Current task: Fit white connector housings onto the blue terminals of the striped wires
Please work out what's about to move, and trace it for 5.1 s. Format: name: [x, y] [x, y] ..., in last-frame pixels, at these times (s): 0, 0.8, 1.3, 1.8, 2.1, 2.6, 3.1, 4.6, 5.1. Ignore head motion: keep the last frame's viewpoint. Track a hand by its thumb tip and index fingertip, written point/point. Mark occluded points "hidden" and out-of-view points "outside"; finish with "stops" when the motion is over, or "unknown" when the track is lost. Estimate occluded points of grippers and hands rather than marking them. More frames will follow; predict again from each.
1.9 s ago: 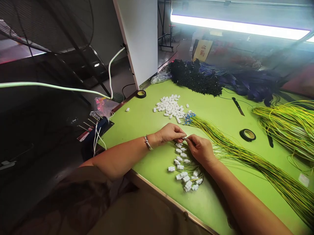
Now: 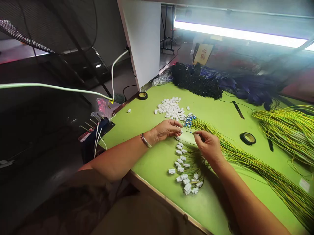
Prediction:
white connector housing: [181, 131] [179, 131] [185, 134] [187, 140] [187, 139] [186, 139] [187, 138] [186, 139] [184, 149]
yellow-green wire with blue terminals: [194, 134] [194, 137] [194, 137] [193, 140] [193, 141] [192, 142] [193, 141] [192, 140] [193, 153]
left hand: [183, 130]/[182, 128] [185, 128]/[183, 127] [187, 134]/[187, 132] [189, 139]/[187, 136] [189, 138]/[186, 135] [189, 139]/[186, 136] [189, 138]/[186, 135] [190, 138]/[188, 135] [187, 150]/[184, 151]
right hand: [195, 135]/[192, 136] [193, 136]/[193, 141] [193, 136]/[194, 142] [189, 139]/[191, 146] [190, 140]/[192, 145] [189, 141]/[191, 147] [190, 139]/[193, 146] [188, 137]/[190, 143] [198, 134]/[200, 135]

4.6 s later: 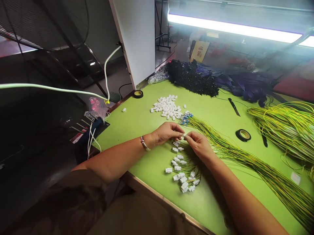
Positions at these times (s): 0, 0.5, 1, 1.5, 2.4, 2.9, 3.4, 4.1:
white connector housing: [183, 137] [180, 147] hidden hidden [170, 146] stops
yellow-green wire with blue terminals: [188, 138] [190, 151] hidden hidden [182, 151] stops
left hand: [186, 136]/[184, 133] [183, 149]/[180, 150] [182, 160]/[176, 161] [184, 160]/[177, 159] [167, 118]/[172, 117] [182, 131]/[183, 129] [183, 131]/[183, 129] [184, 133]/[187, 129]
right hand: [184, 135]/[187, 142] [195, 132]/[196, 133] [196, 132]/[195, 133] [196, 131]/[195, 131] [192, 134]/[189, 135] [192, 133]/[191, 133] [192, 134]/[191, 135] [190, 134]/[189, 138]

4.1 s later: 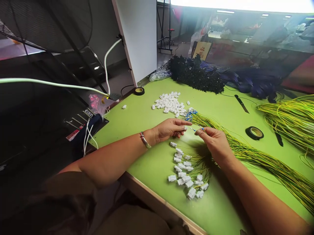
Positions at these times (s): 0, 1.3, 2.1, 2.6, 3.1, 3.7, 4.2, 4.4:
white connector housing: [184, 129] [185, 128] [188, 133] [190, 134] [187, 148] [177, 143] stops
yellow-green wire with blue terminals: [197, 131] [198, 133] [197, 136] [195, 136] [197, 153] [190, 151] stops
yellow-green wire with blue terminals: hidden hidden hidden hidden hidden [204, 129] [198, 133] [195, 130]
left hand: [189, 129]/[193, 125] [188, 127]/[187, 125] [191, 133]/[189, 130] [192, 135]/[189, 132] [189, 149]/[192, 149] [168, 106]/[169, 108] [166, 114]/[169, 115] [167, 115]/[171, 114]
right hand: [196, 131]/[195, 136] [197, 133]/[197, 139] [195, 135]/[197, 142] [191, 135]/[196, 142] [202, 125]/[200, 129] [206, 128]/[205, 130] [199, 134]/[199, 134] [195, 132]/[195, 133]

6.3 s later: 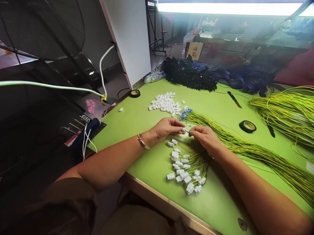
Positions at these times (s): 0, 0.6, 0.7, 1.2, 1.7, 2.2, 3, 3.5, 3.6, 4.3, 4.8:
white connector housing: hidden hidden hidden hidden hidden hidden hidden hidden hidden [173, 119] [183, 127]
left hand: [186, 129]/[184, 126] [186, 130]/[185, 127] [187, 130]/[184, 128] [188, 131]/[184, 128] [188, 129]/[184, 127] [189, 131]/[184, 129] [190, 132]/[186, 130] [175, 132]/[176, 134] [162, 111]/[161, 112] [173, 118]/[171, 115] [185, 128]/[184, 125]
right hand: [189, 131]/[191, 138] [188, 129]/[192, 135] [187, 130]/[192, 136] [186, 133]/[192, 138] [186, 132]/[191, 137] [186, 133]/[191, 138] [186, 132]/[190, 137] [188, 130]/[189, 129] [188, 130]/[189, 131] [189, 130]/[189, 135] [191, 129]/[190, 134]

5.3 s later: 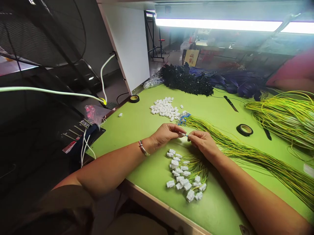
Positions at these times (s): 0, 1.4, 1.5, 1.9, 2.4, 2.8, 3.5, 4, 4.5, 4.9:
white connector housing: [184, 134] [185, 135] [185, 135] [184, 136] [188, 167] [178, 146] stops
white connector housing: hidden hidden hidden hidden hidden hidden [170, 120] [175, 123] [177, 128] [180, 129]
yellow-green wire with blue terminals: [190, 136] [191, 137] [190, 137] [189, 138] [197, 162] [189, 153] stops
yellow-green wire with blue terminals: hidden hidden hidden hidden hidden [196, 130] [184, 130] [183, 135] [190, 132] [190, 132]
left hand: [186, 136]/[185, 133] [185, 137]/[184, 134] [184, 137]/[183, 135] [184, 137]/[184, 135] [185, 162]/[189, 164] [171, 122]/[175, 120] [169, 120]/[173, 118] [176, 125]/[178, 121] [180, 131]/[181, 126] [182, 132]/[183, 127]
right hand: [187, 135]/[190, 142] [185, 136]/[188, 143] [185, 136]/[188, 143] [184, 137]/[188, 144] [197, 131]/[196, 127] [197, 130]/[197, 132] [187, 134]/[182, 128] [183, 135]/[181, 132] [191, 133]/[189, 134] [189, 132]/[189, 135]

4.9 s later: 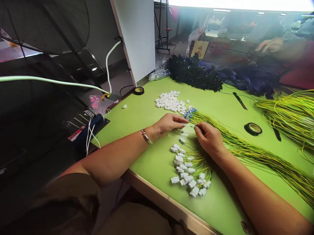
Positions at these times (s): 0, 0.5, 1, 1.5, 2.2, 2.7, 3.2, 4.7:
yellow-green wire with blue terminals: [195, 127] [194, 130] [196, 129] [195, 129] [194, 130] [195, 128] [197, 128] [189, 132]
left hand: [188, 127]/[189, 122] [188, 128]/[189, 123] [190, 126]/[188, 122] [190, 128]/[188, 123] [191, 128]/[188, 124] [190, 128]/[188, 123] [191, 127]/[189, 123] [165, 98]/[160, 94]

